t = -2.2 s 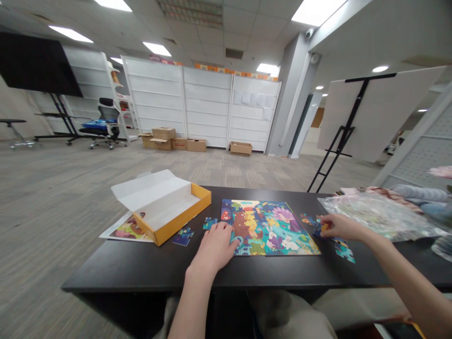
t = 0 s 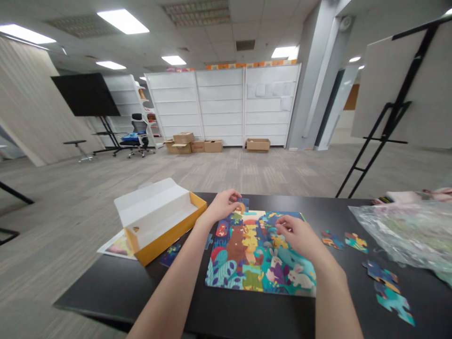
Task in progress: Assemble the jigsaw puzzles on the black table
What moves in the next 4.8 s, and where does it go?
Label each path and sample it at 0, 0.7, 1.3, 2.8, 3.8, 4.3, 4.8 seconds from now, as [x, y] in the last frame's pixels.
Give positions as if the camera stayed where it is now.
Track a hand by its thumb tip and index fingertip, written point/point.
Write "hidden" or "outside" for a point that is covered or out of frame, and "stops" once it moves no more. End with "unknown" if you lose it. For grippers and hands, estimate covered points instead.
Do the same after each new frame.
orange and dark blue puzzle piece: [242, 205] [246, 212] [247, 218] stops
left hand: [240, 205]/[241, 200] [245, 208]/[246, 208] [246, 214]/[247, 212] [247, 217]/[248, 212] [230, 238]/[228, 228] [226, 235]/[228, 230] [221, 240]/[225, 236]
right hand: [277, 226]/[275, 229] [273, 236]/[271, 241] [273, 237]/[272, 241] [272, 238]/[270, 239] [272, 245]/[273, 243] [298, 241]/[296, 243] [360, 246]/[358, 244]

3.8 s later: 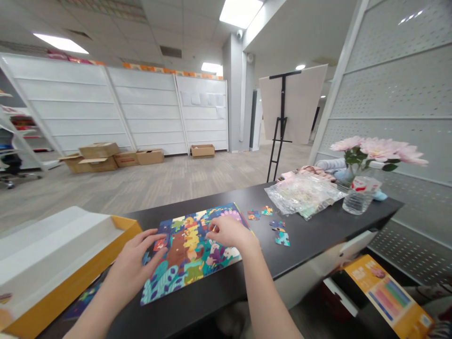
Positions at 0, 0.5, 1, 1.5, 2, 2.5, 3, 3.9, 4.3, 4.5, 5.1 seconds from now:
yellow and teal puzzle piece: [268, 210] [268, 210] [266, 211] [268, 210] [240, 211] [184, 260] [195, 263] [198, 267] stops
left hand: [167, 246]/[166, 238] [162, 246]/[166, 240] [156, 253]/[162, 247] [150, 259]/[157, 253] [160, 254]/[167, 250] [171, 267]/[176, 265] [192, 287]/[193, 271] [196, 282]/[197, 270] [197, 282]/[198, 273] [198, 280]/[198, 274] [198, 276]/[196, 275]
right hand: [208, 236]/[210, 234] [227, 224]/[227, 226] [269, 213]/[269, 212] [268, 213]/[269, 209] [241, 206]/[243, 201] [193, 259]/[191, 256] [197, 264]/[193, 263] [212, 236]/[214, 235] [211, 235]/[212, 236] [233, 230]/[234, 229] [286, 239]/[285, 232]

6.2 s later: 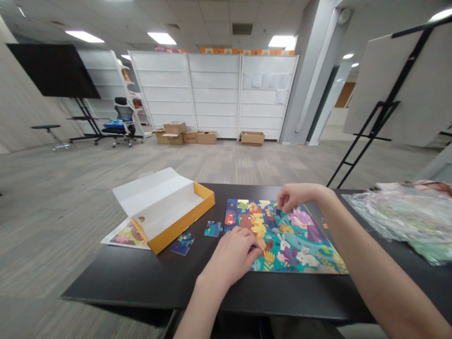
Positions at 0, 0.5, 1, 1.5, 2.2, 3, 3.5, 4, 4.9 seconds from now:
turquoise patterned puzzle piece: [279, 212] [280, 218] stops
navy puzzle piece with orange patch: hidden hidden hidden hidden hidden [361, 243] [343, 217] [265, 198] [263, 203]
left hand: [260, 250]/[259, 253] [259, 236]/[255, 245] [261, 235]/[256, 243] [261, 237]/[256, 244] [262, 240]/[257, 246] [263, 245]/[258, 252] [240, 242]/[240, 237] [240, 241]/[238, 241] [240, 240]/[239, 241]
right hand: [285, 215]/[281, 212] [286, 223]/[284, 218] [289, 221]/[285, 218] [286, 227]/[284, 214] [285, 230]/[287, 217] [372, 254]/[358, 239] [341, 223]/[341, 220] [266, 198]/[263, 195] [267, 203]/[263, 200]

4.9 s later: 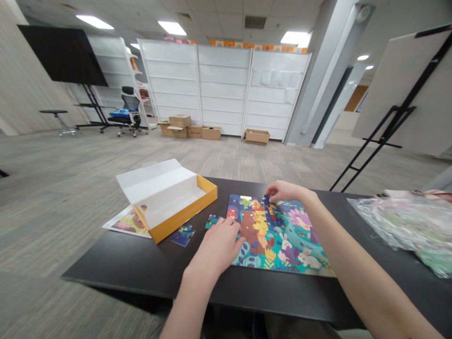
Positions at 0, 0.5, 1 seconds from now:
right hand: [271, 201]/[267, 198] [259, 204]/[256, 198] [264, 199]/[261, 195]

